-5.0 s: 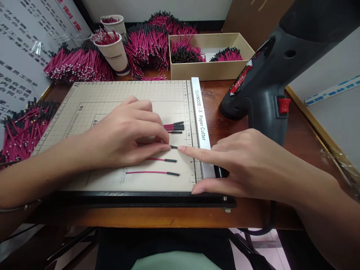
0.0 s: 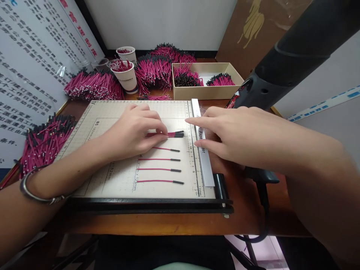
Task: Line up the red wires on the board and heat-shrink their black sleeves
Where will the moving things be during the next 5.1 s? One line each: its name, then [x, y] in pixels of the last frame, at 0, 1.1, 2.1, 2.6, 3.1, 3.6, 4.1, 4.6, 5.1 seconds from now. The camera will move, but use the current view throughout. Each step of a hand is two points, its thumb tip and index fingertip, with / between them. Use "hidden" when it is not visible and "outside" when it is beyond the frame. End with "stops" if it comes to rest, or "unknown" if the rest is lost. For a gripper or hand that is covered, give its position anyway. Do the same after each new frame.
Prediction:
left hand: [168, 136]/[165, 139] [174, 141]/[170, 144] stops
right hand: [194, 140]/[189, 124] [190, 182]/[183, 141] [188, 181]/[183, 142] [189, 182]/[183, 142] [188, 178]/[184, 141] [188, 177]/[184, 141] [189, 180]/[181, 142] [188, 181]/[181, 143] [188, 173]/[187, 140]

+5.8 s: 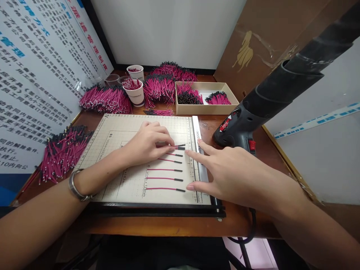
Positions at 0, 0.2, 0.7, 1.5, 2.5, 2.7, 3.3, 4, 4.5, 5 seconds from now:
right hand: [186, 181]/[186, 152] [187, 181]/[187, 152] [187, 167]/[188, 148] [187, 176]/[183, 152] [187, 177]/[183, 151] [187, 177]/[184, 152] [187, 178]/[183, 152] [187, 173]/[184, 152] [186, 165]/[184, 147] [185, 166]/[182, 146]

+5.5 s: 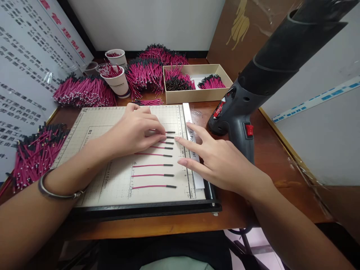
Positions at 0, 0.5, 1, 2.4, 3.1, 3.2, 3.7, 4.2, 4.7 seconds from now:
right hand: [175, 159]/[173, 139] [174, 162]/[174, 138] [175, 161]/[174, 139] [176, 154]/[175, 135] stops

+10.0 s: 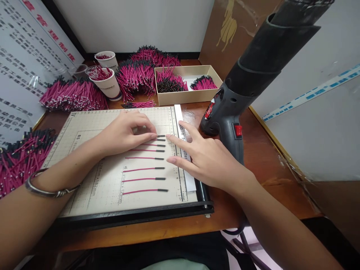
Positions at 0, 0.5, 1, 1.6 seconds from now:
left hand: [157, 134]/[154, 138] [155, 128]/[152, 133] [152, 126]/[151, 131] [151, 126]/[150, 130]
right hand: [164, 158]/[166, 137] [216, 130]/[224, 114] [220, 146]/[233, 120] [276, 84]/[219, 102]

